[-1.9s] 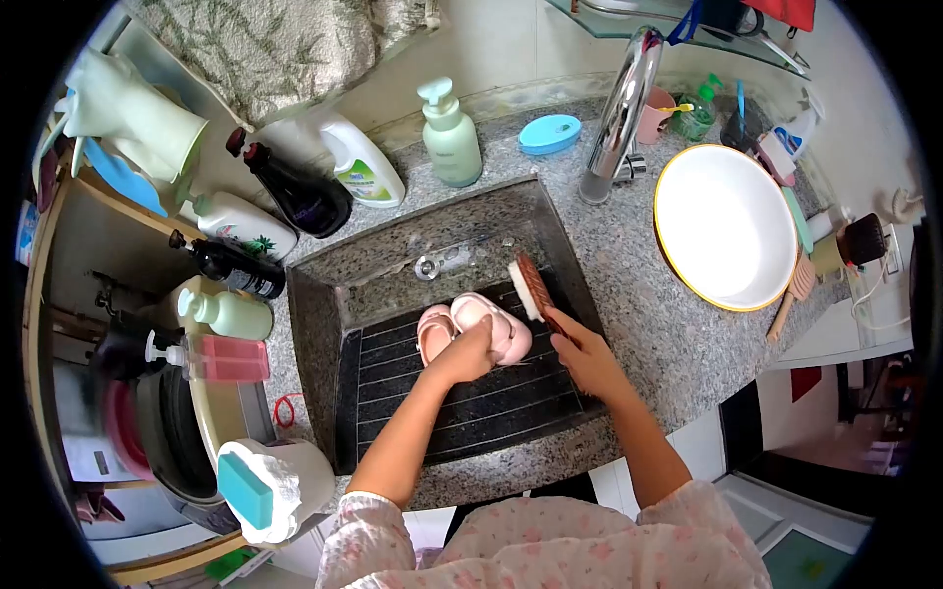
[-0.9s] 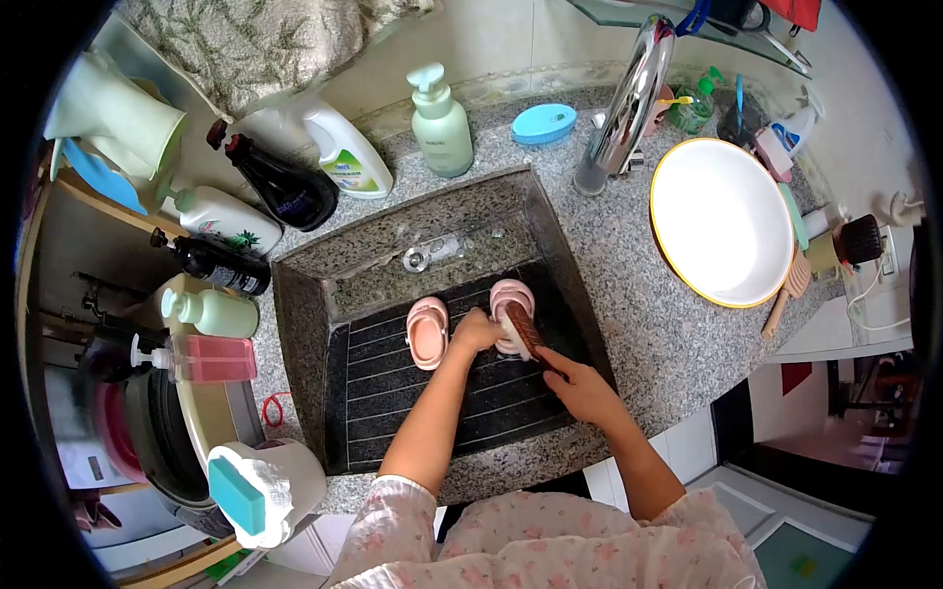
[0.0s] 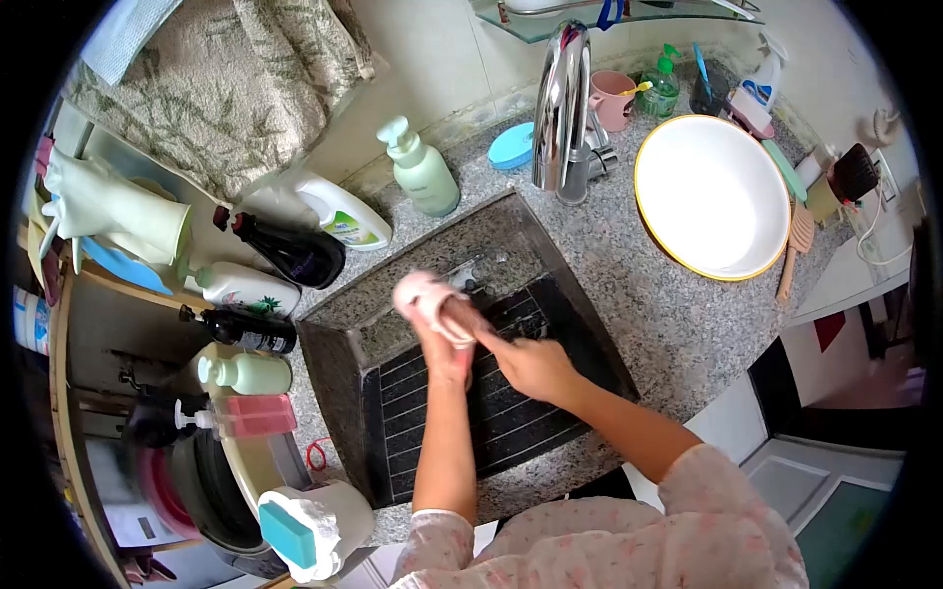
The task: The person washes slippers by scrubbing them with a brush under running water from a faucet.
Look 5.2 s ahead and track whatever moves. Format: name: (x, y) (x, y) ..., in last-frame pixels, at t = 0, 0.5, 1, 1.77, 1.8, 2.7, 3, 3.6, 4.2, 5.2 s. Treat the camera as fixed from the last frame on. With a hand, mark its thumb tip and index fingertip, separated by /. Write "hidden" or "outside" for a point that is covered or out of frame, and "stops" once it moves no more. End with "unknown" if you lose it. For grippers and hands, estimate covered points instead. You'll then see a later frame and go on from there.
pink child's slipper: (432, 306) (444, 310) (406, 318) (434, 305) (431, 302) (432, 300) (435, 302) (416, 315) (496, 309) (441, 300)
brown scrub brush with white bristles: (469, 320) (471, 324) (465, 341) (460, 324) (455, 322) (454, 320) (457, 318) (506, 321) (540, 322) (484, 322)
left hand: (406, 305)/(442, 288) (419, 316)/(461, 296) (376, 325)/(415, 300) (393, 317)/(445, 289) (394, 315)/(448, 287) (395, 310)/(449, 285) (393, 311)/(443, 286) (386, 320)/(432, 289) (465, 296)/(498, 286) (423, 302)/(430, 292)
right hand: (505, 357)/(482, 330) (489, 347)/(466, 323) (509, 374)/(484, 350) (489, 356)/(464, 332) (487, 358)/(464, 333) (478, 357)/(456, 332) (483, 351)/(462, 328) (553, 366)/(536, 334) (572, 374)/(558, 343) (523, 368)/(497, 340)

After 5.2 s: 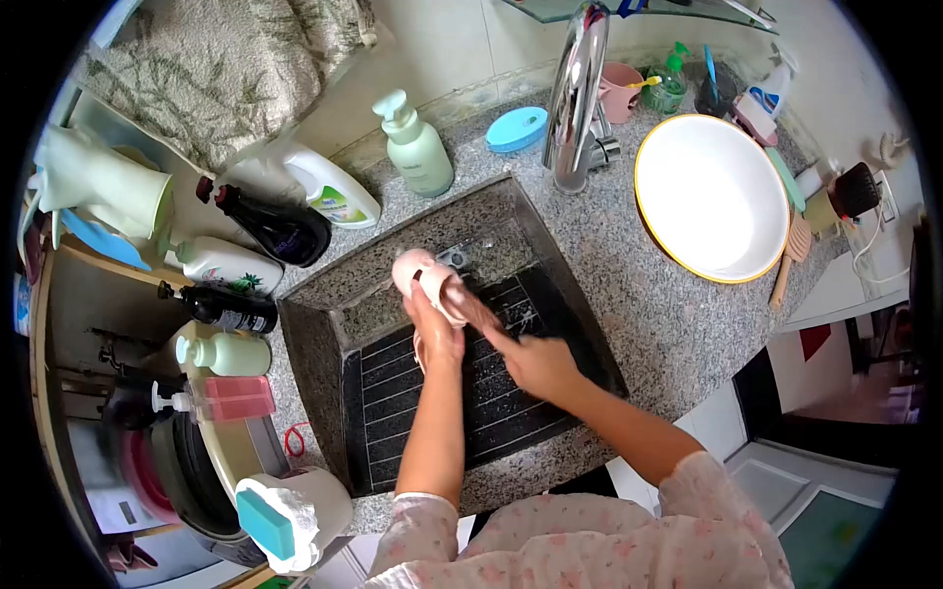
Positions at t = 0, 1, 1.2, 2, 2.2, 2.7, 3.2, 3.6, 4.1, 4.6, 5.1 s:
pink child's slipper: (429, 284) (417, 286) (418, 281) (421, 284) (440, 288) (414, 288) (409, 289) (422, 284) (443, 279) (437, 273) (438, 273)
brown scrub brush with white bristles: (473, 309) (481, 305) (470, 323) (468, 314) (470, 305) (472, 335) (506, 307) (522, 308) (528, 316) stops
left hand: (410, 285)/(417, 275) (391, 287)/(416, 271) (399, 284)/(419, 269) (399, 283)/(421, 271) (417, 287)/(434, 277) (390, 290)/(416, 276) (379, 290)/(412, 267) (410, 297)/(435, 268) (464, 303)/(441, 278) (462, 303)/(435, 272) (459, 306)/(431, 273)
right hand: (511, 358)/(485, 328) (524, 356)/(499, 324) (513, 365)/(486, 336) (506, 356)/(481, 328) (494, 333)/(470, 304) (515, 381)/(487, 353) (542, 370)/(525, 335) (547, 367)/(541, 330) (553, 373)/(546, 337) stops

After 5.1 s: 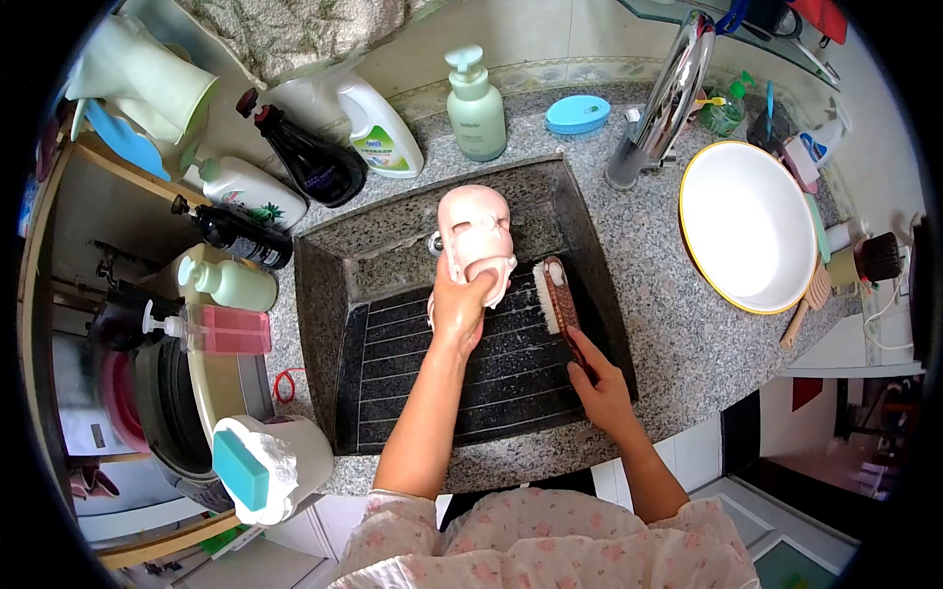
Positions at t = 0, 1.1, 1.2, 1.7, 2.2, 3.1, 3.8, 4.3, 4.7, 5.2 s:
pink child's slipper: (476, 237) (545, 257) stops
pink child's slipper: (433, 309) (433, 309) (442, 318) (441, 275) (496, 287) (508, 289) (507, 293) (511, 309) (504, 299) (460, 292)
brown scrub brush with white bristles: (560, 300) (558, 306) (524, 313) (482, 305) (511, 266) (524, 255) (495, 293) (556, 259) (540, 251) (500, 274)
left hand: (493, 275)/(469, 236) (438, 302)/(415, 293) (451, 320)/(418, 308) (457, 268)/(464, 257) (496, 291)/(502, 284) (492, 288)/(502, 283) (489, 294)/(497, 288) (492, 302)/(494, 290) (448, 298)/(444, 276) (444, 278)/(461, 271)
right hand: (573, 367)/(574, 328) (577, 367)/(575, 329) (554, 374)/(546, 335) (504, 369)/(500, 332) (511, 317)/(513, 281) (522, 307)/(523, 273) (509, 350)/(504, 311) (550, 288)/(559, 269) (524, 276)/(527, 294) (517, 333)/(527, 287)

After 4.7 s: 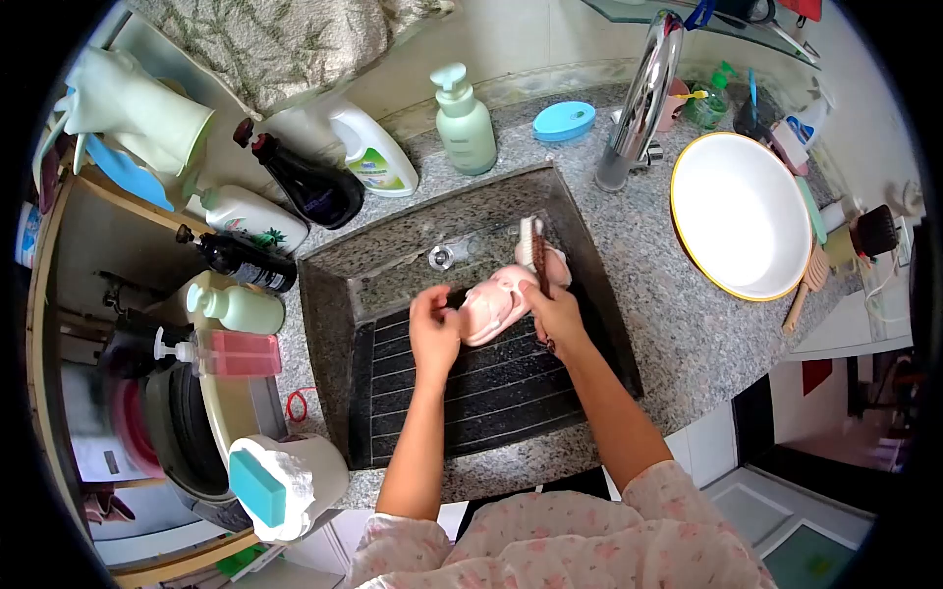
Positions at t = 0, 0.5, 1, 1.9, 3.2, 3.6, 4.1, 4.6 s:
pink child's slipper: (495, 305) (469, 304) (498, 309) (496, 308) (485, 306) (472, 304) (460, 293) (465, 286)
brown scrub brush with white bristles: (536, 258) (499, 284) (484, 276) (477, 278) (488, 272) (485, 263) (471, 309) (457, 300)
left hand: (450, 311)/(445, 289) (446, 291)/(461, 284) (455, 287)/(489, 293) (447, 284)/(496, 290) (460, 298)/(480, 293) (485, 297)/(482, 290) (447, 285)/(456, 284) (424, 265)/(453, 266)
right hand: (522, 283)/(527, 301) (519, 339)/(526, 294) (500, 322)/(494, 281) (494, 327)/(485, 286) (505, 311)/(499, 275) (507, 312)/(502, 276) (490, 369)/(486, 336) (488, 355)/(475, 321)

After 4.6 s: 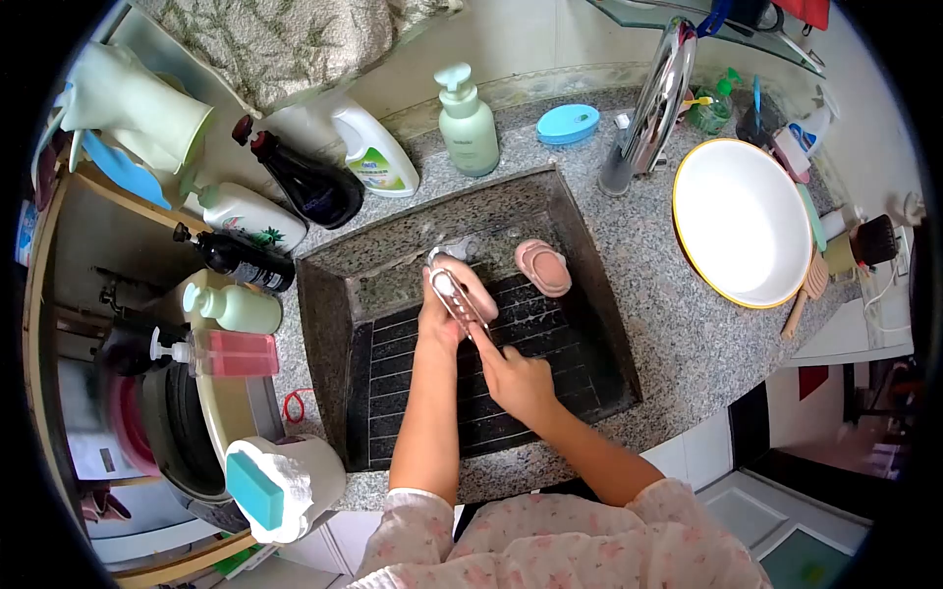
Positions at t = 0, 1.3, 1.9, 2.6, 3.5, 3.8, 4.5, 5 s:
pink child's slipper: (466, 289) (467, 309) (459, 313) (477, 302) (545, 281) (548, 286) (554, 282) (558, 283)
brown scrub brush with white bristles: (458, 303) (470, 280) (476, 282) (548, 254) (665, 111) (665, 113) (664, 115) (658, 121)
left hand: (424, 267)/(453, 268) (440, 290)/(461, 288) (441, 291)/(462, 285) (452, 278)/(475, 272) (522, 267)/(542, 254) (534, 275)/(527, 275) (546, 264)/(540, 266) (546, 274)/(535, 266)
right hand: (489, 359)/(476, 325) (489, 337)/(483, 303) (487, 337)/(486, 304) (555, 315)/(560, 281) (655, 133)/(667, 127) (655, 133)/(666, 131) (656, 132)/(665, 133) (646, 128)/(654, 126)

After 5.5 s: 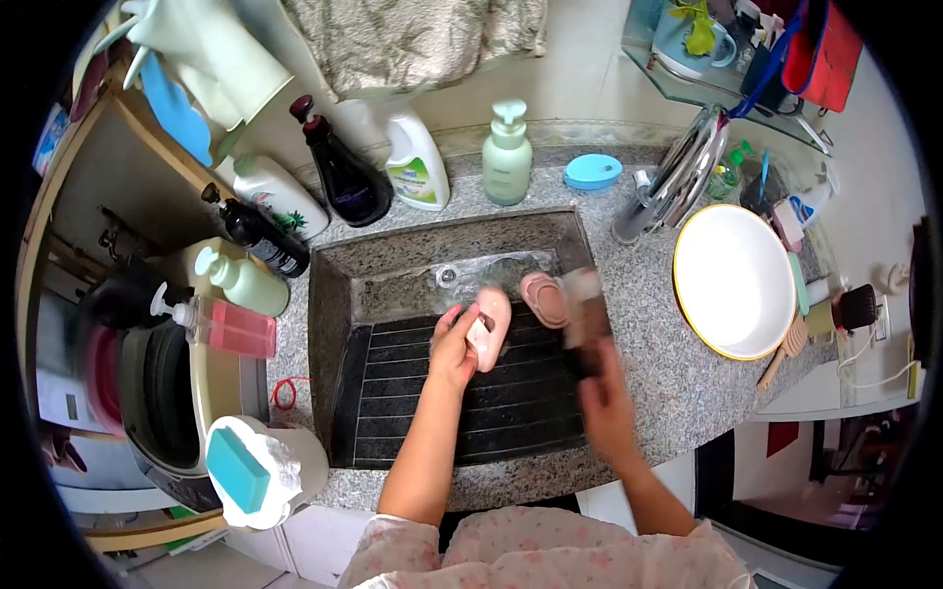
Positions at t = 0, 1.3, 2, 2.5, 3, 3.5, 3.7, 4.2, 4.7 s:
pink child's slipper: (488, 327) (460, 332) (470, 325) (458, 321) (453, 322) (465, 333) (479, 330) (465, 316) (486, 318)
brown scrub brush with white bristles: (585, 317) (463, 338) (498, 288) (482, 312) (482, 328) (489, 297) (468, 318) (469, 358) (488, 296)
left hand: (480, 310)/(464, 301) (451, 313)/(445, 303) (479, 328)/(462, 297) (476, 334)/(461, 288) (453, 311)/(427, 295) (451, 310)/(453, 302) (447, 311)/(469, 306) (415, 289)/(449, 292) (433, 291)/(472, 290)
right hand: (549, 395)/(550, 355) (479, 392)/(475, 356) (500, 334)/(501, 301) (496, 364)/(490, 336) (487, 387)/(486, 351) (490, 353)/(490, 320) (486, 373)/(477, 343) (494, 413)/(479, 381) (500, 356)/(495, 322)

